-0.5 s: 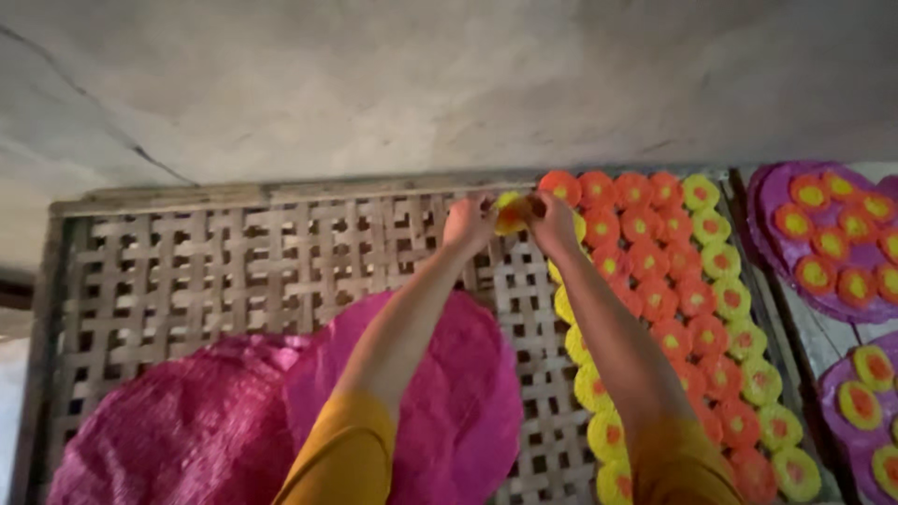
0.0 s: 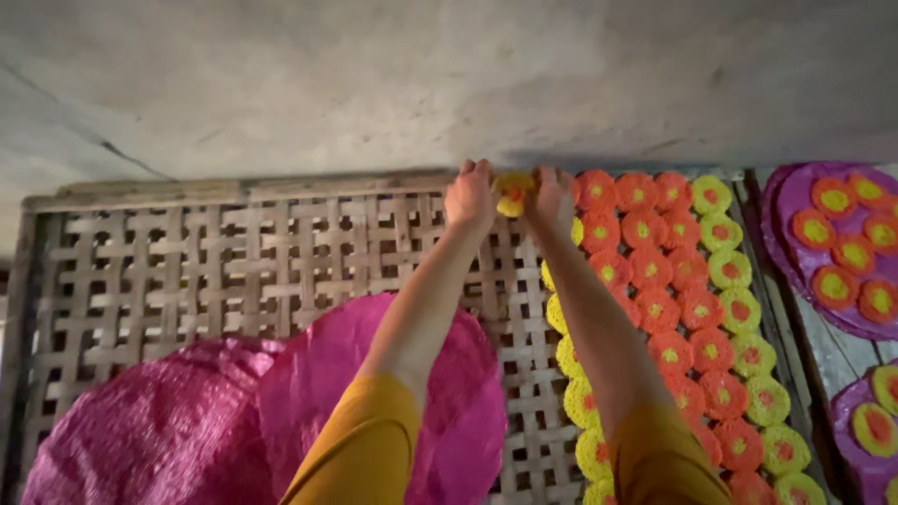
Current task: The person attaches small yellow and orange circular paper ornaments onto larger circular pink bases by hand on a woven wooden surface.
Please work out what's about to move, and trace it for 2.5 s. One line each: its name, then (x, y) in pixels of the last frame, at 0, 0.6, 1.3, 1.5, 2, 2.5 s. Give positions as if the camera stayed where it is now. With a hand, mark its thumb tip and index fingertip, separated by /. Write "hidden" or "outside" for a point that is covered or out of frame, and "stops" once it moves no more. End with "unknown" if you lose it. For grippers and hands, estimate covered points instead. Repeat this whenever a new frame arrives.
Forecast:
yellow paper ornament with orange center: (514, 194) (487, 191) stops
yellow paper ornament with orange center: hidden outside (443, 317) (494, 248) (496, 243) (437, 264)
smooth round pink sheet: (386, 407) (386, 407) (386, 407) (386, 407) (386, 407) (357, 400)
left hand: (490, 186)/(490, 171) outside/(308, 495) (438, 308)/(430, 282) (477, 246)/(475, 227) (473, 241)/(471, 226) (242, 416)/(211, 403)
right hand: (531, 191)/(538, 173) outside/(346, 487) (475, 296)/(462, 287) (510, 244)/(508, 223) (513, 238)/(517, 210) (408, 441)/(407, 423)

